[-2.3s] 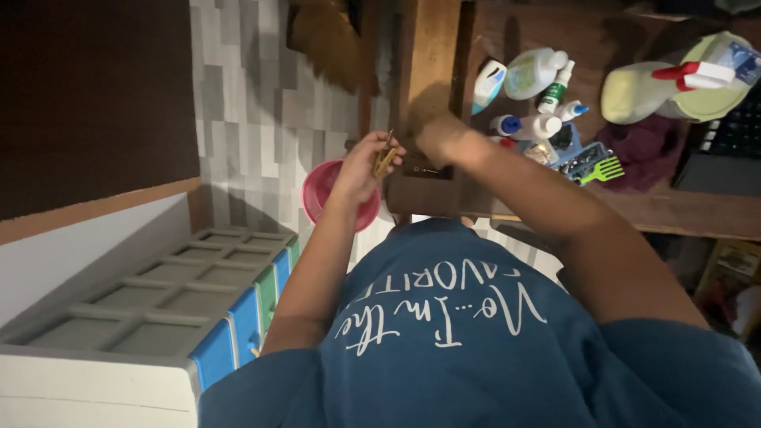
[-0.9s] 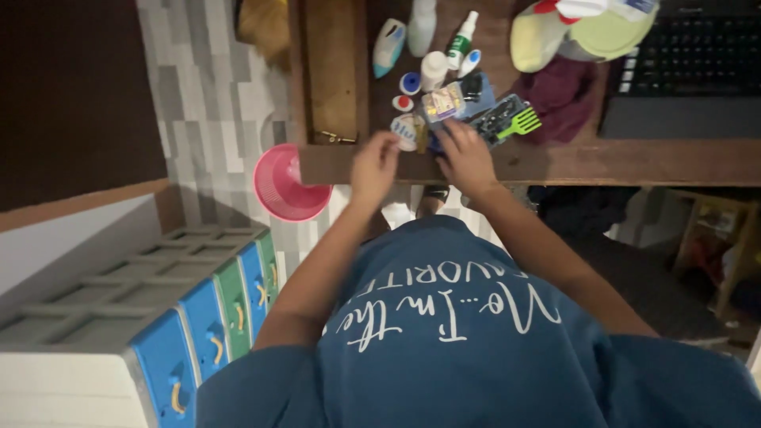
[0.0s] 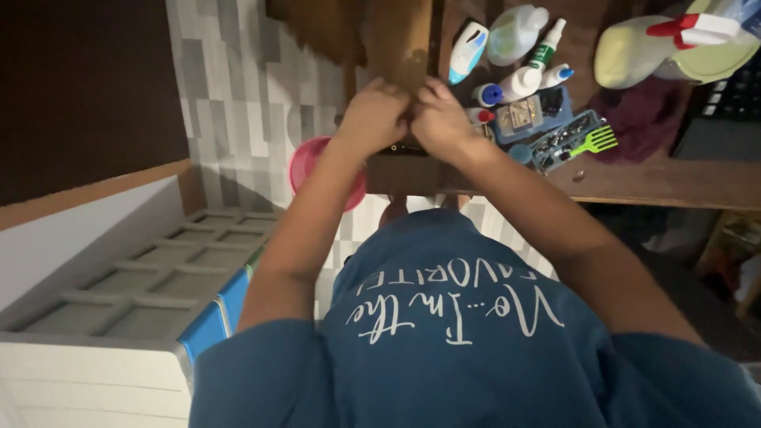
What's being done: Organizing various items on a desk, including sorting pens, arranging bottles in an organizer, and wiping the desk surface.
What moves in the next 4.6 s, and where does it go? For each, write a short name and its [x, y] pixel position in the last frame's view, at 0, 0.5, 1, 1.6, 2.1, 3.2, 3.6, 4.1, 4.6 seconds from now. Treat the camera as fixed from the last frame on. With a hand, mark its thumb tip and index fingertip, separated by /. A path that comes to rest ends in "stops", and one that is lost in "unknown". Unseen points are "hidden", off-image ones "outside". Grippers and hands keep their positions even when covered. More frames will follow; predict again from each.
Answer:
bunch of small metal bits: [402, 147] [366, 117] [357, 128] [363, 109] [355, 116] [324, 105] [323, 114] [345, 119] [467, 146]
left hand: [396, 127]/[394, 116] [372, 116]/[372, 109] [370, 116]/[373, 107] [369, 83]/[378, 91] [358, 87]/[371, 107] [322, 84]/[334, 101] [326, 92]/[337, 109] [339, 93]/[348, 108] [439, 116]/[444, 136]
right hand: [422, 127]/[418, 121] [422, 150]/[420, 147] [406, 122]/[409, 109] [414, 146]/[404, 144] [417, 134]/[416, 132] [424, 144]/[426, 145] [425, 133]/[425, 134] [414, 138]/[413, 130] [490, 148]/[492, 140]

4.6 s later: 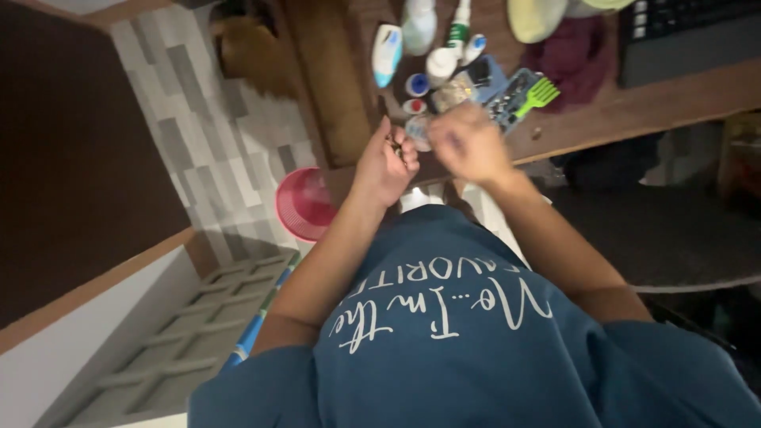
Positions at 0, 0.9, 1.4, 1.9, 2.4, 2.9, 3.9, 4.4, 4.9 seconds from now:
lime green plastic fork: [539, 94] [624, 89] [627, 82] stops
bunch of small metal bits: [395, 145] [485, 139] [474, 114] [509, 99] [511, 97] [515, 98] [524, 98] stops
left hand: [384, 121]/[395, 139] [447, 116]/[455, 118] [442, 115]/[449, 116] [479, 104]/[480, 100] [465, 108]/[468, 101] [478, 105]/[478, 77] [475, 107]/[491, 78] [455, 123]/[463, 105] [421, 119]/[408, 122]
right hand: [437, 138]/[436, 130] [537, 108]/[543, 94] [492, 121]/[493, 114] [491, 105]/[484, 93] [493, 100]/[488, 88] [482, 98]/[478, 83] [495, 112]/[494, 100] [495, 96]/[495, 88] [475, 144]/[473, 138]

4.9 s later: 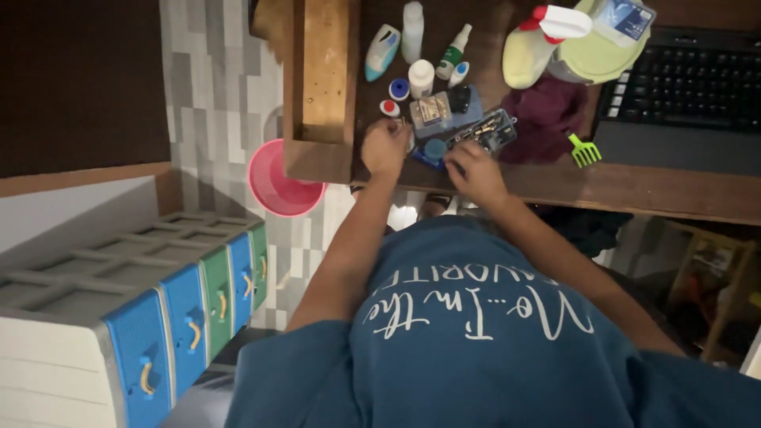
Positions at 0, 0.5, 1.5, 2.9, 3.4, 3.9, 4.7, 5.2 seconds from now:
maroon cloth: [545, 117] [545, 117] [544, 111] [545, 84] [371, 106] [377, 51] outside outside
spray cleaner bottle with red and white trigger: [530, 50] [530, 50] [530, 50] [358, 191] [318, 178] [296, 155] [279, 132] [290, 132]
small dark blue stick-shaped item: [427, 159] [434, 160] hidden [458, 146] stops
left hand: [408, 127]/[396, 126] [416, 149]/[410, 145] [466, 159]/[466, 134] [366, 150]/[352, 132] [342, 143]/[332, 124] [325, 126]/[318, 96] [309, 105]/[305, 81] [323, 109]/[321, 88]
right hand: [448, 165]/[448, 159] [452, 163]/[455, 148] [555, 116]/[570, 100] [554, 92]/[543, 75] [396, 117]/[391, 98] [371, 101]/[369, 81] [372, 47]/[368, 11] [375, 50]/[376, 13]

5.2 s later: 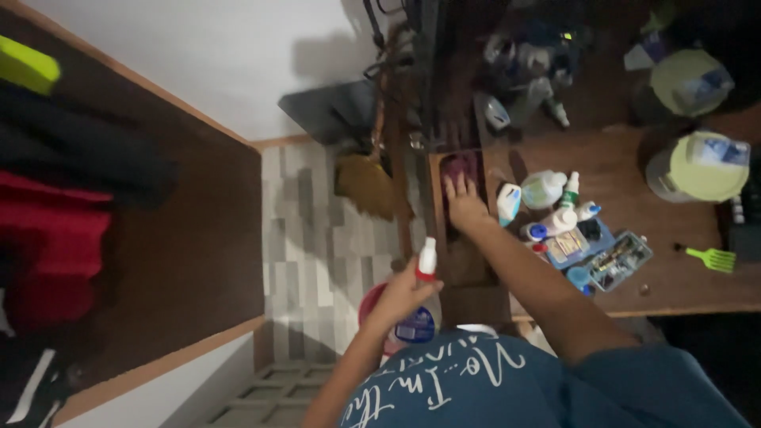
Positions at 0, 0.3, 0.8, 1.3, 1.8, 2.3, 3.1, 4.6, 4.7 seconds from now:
maroon cloth: [459, 172] [460, 162] [467, 194] [472, 249] [461, 203] [516, 241] [488, 250] [451, 197] [445, 177]
spray cleaner bottle with red and white trigger: [416, 311] [419, 312] [429, 307] [436, 310] [440, 320] [439, 320] [438, 334] [398, 297] [391, 293]
left hand: [439, 284]/[429, 262] [445, 285]/[433, 264] [453, 280]/[441, 258] [454, 280]/[440, 259] [460, 290]/[444, 265] [461, 290]/[447, 268] [452, 304]/[437, 282] [419, 268]/[411, 251] [412, 266]/[406, 254]
right hand: [454, 204]/[449, 176] [455, 176]/[448, 154] [472, 204]/[465, 187] [477, 280]/[466, 259] [464, 212]/[454, 190] [519, 256]/[514, 229] [497, 280]/[485, 268] [458, 230]/[453, 202] [452, 210]/[447, 182]

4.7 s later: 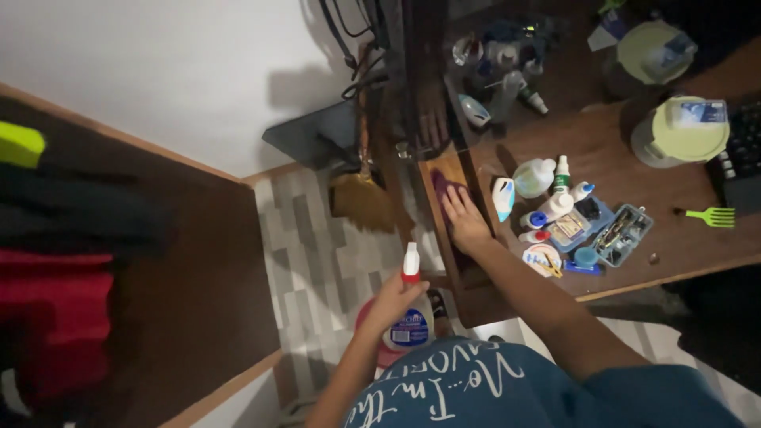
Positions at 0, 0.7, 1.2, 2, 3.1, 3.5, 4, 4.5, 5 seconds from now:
maroon cloth: [444, 191] [446, 190] [438, 167] [473, 287] [476, 302] [466, 214] [517, 289] [607, 172] [607, 172]
spray cleaner bottle with red and white trigger: [409, 316] [409, 317] [413, 322] [427, 332] [438, 337] [438, 344] [488, 325] [618, 263] [597, 194]
left hand: [425, 287]/[417, 275] [431, 290]/[421, 266] [435, 293]/[425, 272] [443, 302]/[432, 278] [451, 305]/[435, 281] [453, 314]/[436, 285] [508, 299]/[494, 266] [599, 254]/[578, 215] [521, 238]/[498, 219]
right hand: [456, 223]/[446, 195] [460, 231]/[453, 203] [451, 195]/[435, 173] [464, 268]/[468, 266] [473, 325]/[472, 300] [489, 213]/[478, 196] [529, 296]/[532, 273] [605, 282]/[616, 243] [584, 209]/[614, 179]

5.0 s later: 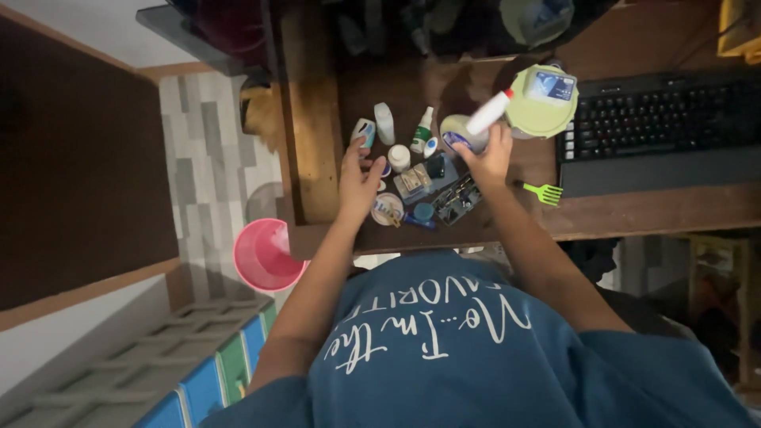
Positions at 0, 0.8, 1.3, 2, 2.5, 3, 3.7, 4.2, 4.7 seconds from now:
clear flat bottle with white cap: [384, 124] [369, 121] [290, 98] [296, 81] [299, 84] [310, 91] stops
white round bottle: [398, 157] [395, 164] [323, 93] [309, 75] [325, 82] stops
white and turquoise bottle: [363, 134] [363, 134] [363, 134] [368, 129] [370, 126] [372, 103] [317, 126] stops
small green-labelled spray bottle: [422, 131] [422, 131] [422, 131] [422, 131] [422, 131] [422, 131] [422, 131] [438, 105] [405, 110]
left hand: [383, 161]/[365, 138] [373, 124]/[366, 102] [296, 106]/[290, 85] [304, 100]/[284, 72] [311, 105]/[287, 79] [304, 122]/[286, 102] [316, 141]/[304, 115] [321, 143]/[302, 116] [313, 151]/[296, 130]
right hand: [454, 147]/[486, 121] [400, 167]/[398, 153] [347, 101]/[344, 83] [324, 87]/[315, 65] [366, 139]/[376, 101] [369, 108]/[381, 83] [313, 135]/[323, 119] [421, 112]/[430, 91] [408, 127]/[427, 101]

